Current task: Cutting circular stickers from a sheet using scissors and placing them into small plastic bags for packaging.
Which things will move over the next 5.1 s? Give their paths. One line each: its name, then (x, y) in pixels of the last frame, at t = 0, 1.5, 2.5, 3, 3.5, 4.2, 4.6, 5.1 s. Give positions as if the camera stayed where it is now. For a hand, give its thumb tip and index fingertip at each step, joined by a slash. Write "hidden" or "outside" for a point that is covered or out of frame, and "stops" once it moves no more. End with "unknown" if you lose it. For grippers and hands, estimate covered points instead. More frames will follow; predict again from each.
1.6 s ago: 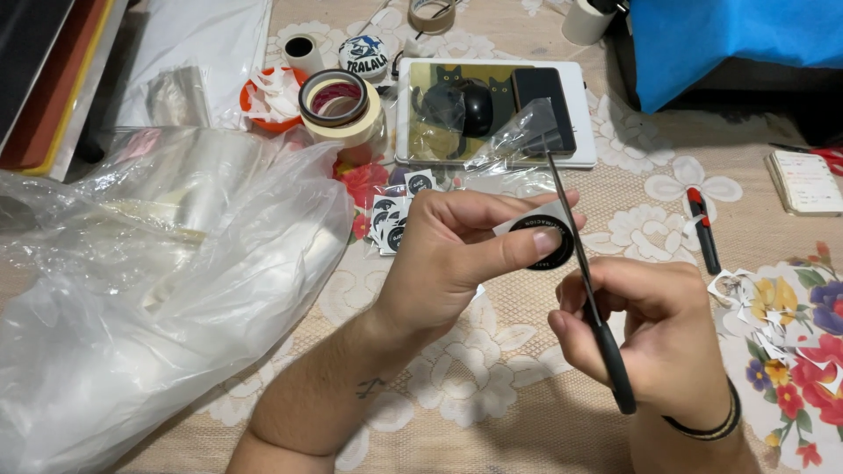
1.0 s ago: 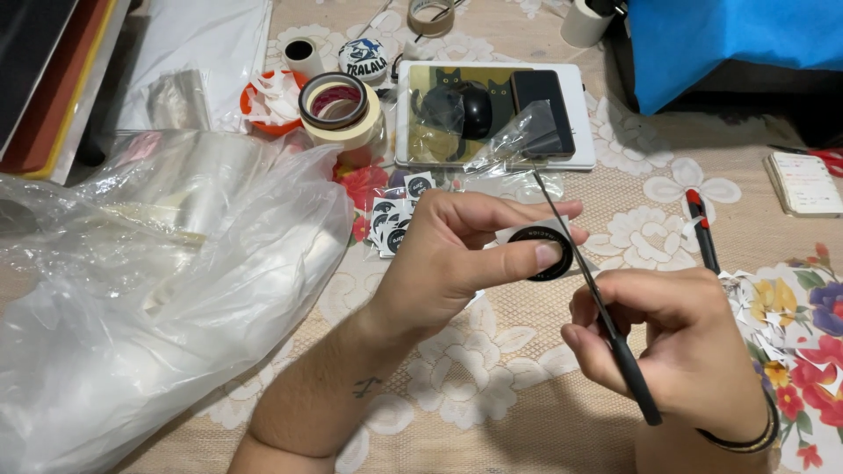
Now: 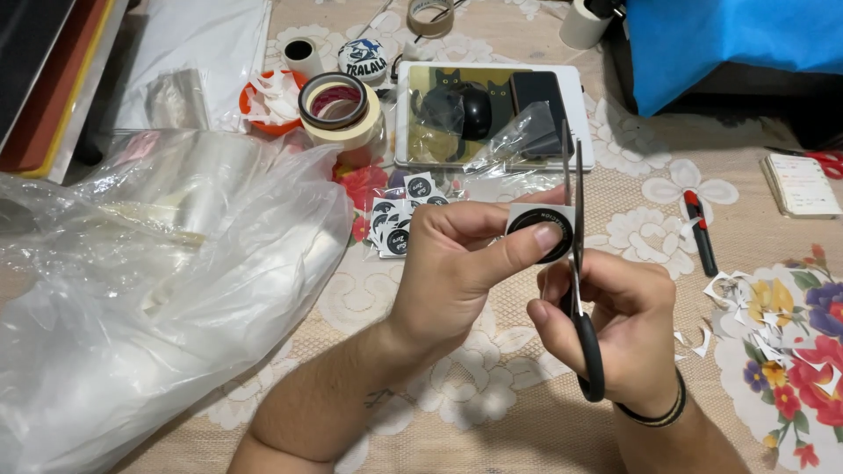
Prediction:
black-handled scissors: (576, 274) (579, 272) (581, 281) (583, 292) (574, 269) (580, 270) (581, 277) (578, 285)
left hand: (555, 235)/(553, 240) (548, 228)/(552, 211) (552, 249)/(551, 230) (551, 256)/(547, 240) (549, 232)/(550, 223) (560, 239)/(559, 256) (555, 243)/(555, 230) (549, 247)/(546, 230)
right hand: (531, 302)/(552, 302) (536, 302)/(549, 301) (541, 309)/(558, 313) (544, 321)/(561, 321) (531, 299)/(549, 303) (533, 299)/(556, 304) (539, 305)/(557, 309) (538, 313)/(559, 323)

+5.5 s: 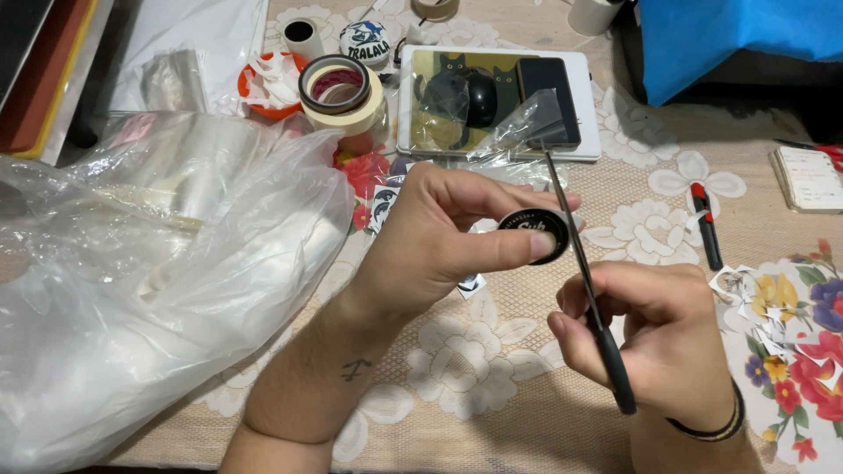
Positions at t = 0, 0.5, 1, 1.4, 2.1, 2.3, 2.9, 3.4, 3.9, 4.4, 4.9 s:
black-handled scissors: (590, 290) (577, 260) (587, 257) (590, 265) (600, 283) (607, 287) (639, 310) (624, 314) (650, 303) (566, 285) (621, 263)
round black sticker: (533, 236) (539, 202) (553, 223) (550, 227) (547, 235) (548, 235) (593, 263) (595, 270) (602, 250) (576, 226) (581, 227)
left hand: (552, 248)/(551, 227) (548, 203)/(551, 191) (564, 226)/(567, 209) (563, 232)/(559, 218) (562, 243)/(558, 226) (563, 244)/(560, 223) (605, 265)/(598, 267) (606, 274)/(592, 273) (613, 250)/(610, 258) (578, 228)/(585, 215) (585, 241)/(591, 220)
right hand: (548, 316)/(576, 325) (529, 286)/(550, 291) (536, 285)/(558, 286) (544, 295)/(564, 300) (560, 312)/(582, 319) (569, 315)/(593, 324) (611, 340)/(634, 350) (595, 339)/(610, 348) (594, 333)/(606, 332) (550, 311)/(575, 310) (606, 289)/(618, 283)

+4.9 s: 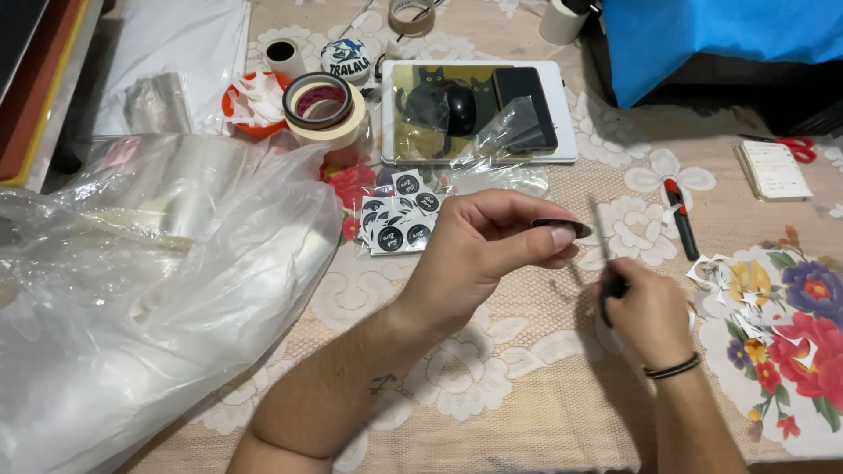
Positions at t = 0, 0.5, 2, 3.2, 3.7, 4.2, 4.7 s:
black-handled scissors: (606, 261) (564, 255) (552, 245) (554, 254) (553, 261) (560, 258) (565, 250)
round black sticker: (561, 228) (537, 225) (528, 215) (522, 223) (521, 231) (523, 226) (535, 218)
left hand: (566, 240)/(571, 220) (548, 218)/(547, 226) (536, 209)/(541, 214) (533, 220)/(531, 215) (535, 229)/(527, 224) (538, 225)/(532, 221) (542, 212)/(548, 198)
right hand: (594, 286)/(604, 280) (515, 293)/(536, 292) (507, 272)/(536, 285) (514, 285)/(540, 295) (515, 291)/(542, 297) (522, 291)/(548, 297) (523, 283)/(551, 291)

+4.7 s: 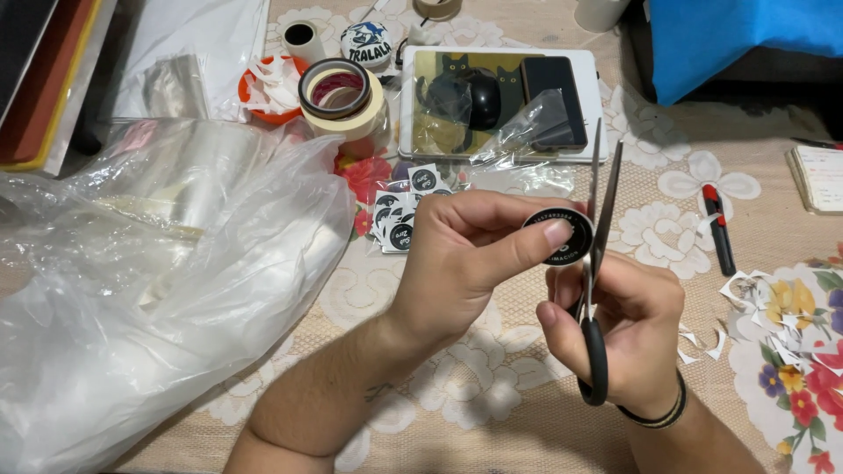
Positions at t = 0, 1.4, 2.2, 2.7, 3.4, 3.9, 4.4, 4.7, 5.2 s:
black-handled scissors: (589, 273) (580, 290) (577, 298) (667, 273) (610, 312) (623, 314) stops
round black sticker: (557, 236) (546, 256) (541, 264) (547, 261) (538, 188) (562, 214) (561, 225) (560, 228) (620, 128)
small clear bag of trimmed stickers: (523, 163) (523, 163) (523, 163) (523, 163) (523, 163) (523, 163) (548, 174) (546, 177) (640, 109)
left hand: (565, 229)/(573, 214) (560, 253)/(564, 245) (556, 266)/(552, 255) (562, 260)/(565, 251) (534, 190)/(545, 177) (558, 226)/(567, 198) (531, 153)/(526, 139) (531, 149)/(529, 139) (572, 121)/(546, 123)
right hand: (538, 302)/(569, 312) (538, 316)/(571, 326) (539, 327)/(576, 336) (617, 315)/(611, 269) (630, 353)/(621, 310) (561, 215)/(570, 200) (563, 224)/(569, 227) (562, 224)/(569, 225) (631, 122)/(643, 121)

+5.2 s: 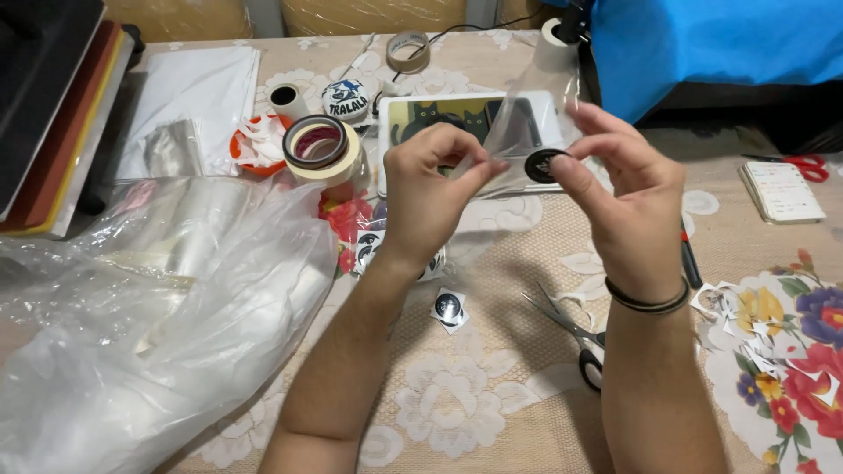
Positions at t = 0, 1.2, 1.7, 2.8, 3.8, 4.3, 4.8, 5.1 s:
round black sticker: (547, 166) (533, 268) (546, 256) (602, 270) (571, 267) (565, 254) (544, 243) (534, 250)
small clear bag of trimmed stickers: (503, 165) (429, 229) (459, 241) (485, 245) (509, 275) (541, 241) (551, 194) (510, 172)
left hand: (510, 161)/(487, 165) (446, 208)/(464, 190) (479, 218)/(489, 238) (520, 271)/(499, 254) (518, 352)/(461, 150) (483, 272)/(500, 171) (477, 230)/(488, 181) (435, 191)/(446, 145)
right hand: (554, 161)/(565, 159) (553, 269)/(553, 265) (567, 242)/(568, 245) (626, 265)/(629, 264) (597, 246)/(617, 250) (683, 201)/(669, 207) (603, 206)/(731, 108) (557, 235)/(566, 183)

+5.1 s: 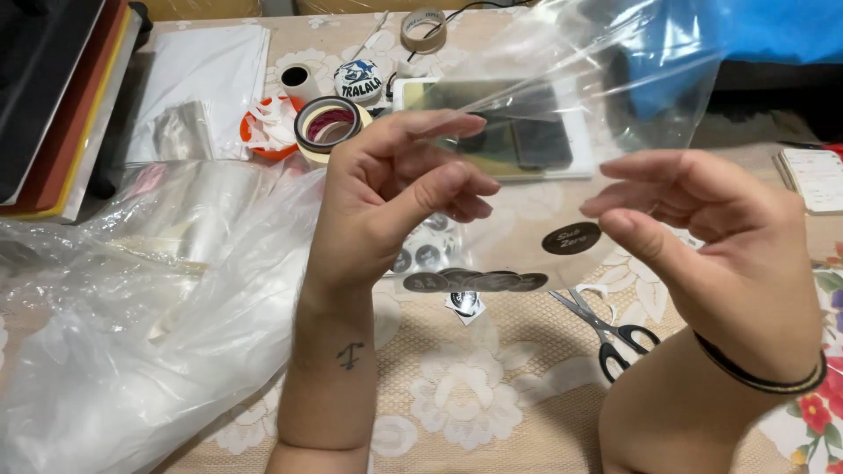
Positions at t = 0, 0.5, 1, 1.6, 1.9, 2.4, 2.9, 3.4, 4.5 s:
black-handled scissors: (599, 325) (599, 325) (599, 325) (599, 325) (599, 325) (597, 346) (589, 362) (541, 338) (710, 311)
round black sticker: (572, 238) (600, 237) (585, 238) (529, 210) (536, 211) stops
small clear bag of trimmed stickers: (553, 151) (578, 151) (533, 164) (502, 156) (508, 165) stops
round black sticker on white square backing: (464, 300) (464, 300) (464, 300) (464, 300) (464, 300) (465, 312) (467, 303) (477, 298) (575, 321)
left hand: (467, 173)/(479, 123) (496, 228)/(477, 95) (477, 174)/(465, 116) (481, 163)/(438, 98) (466, 258)/(470, 255) (469, 299)/(473, 299) (466, 304)/(463, 278) (474, 290)/(465, 283) (546, 299)/(546, 290)
right hand: (596, 223)/(607, 166) (622, 157)/(652, 137) (584, 203)/(618, 154) (531, 130)/(535, 119) (545, 238)/(563, 195) (641, 364)/(616, 323) (597, 368)/(585, 335) (488, 320)/(504, 301) (566, 302)/(605, 294)

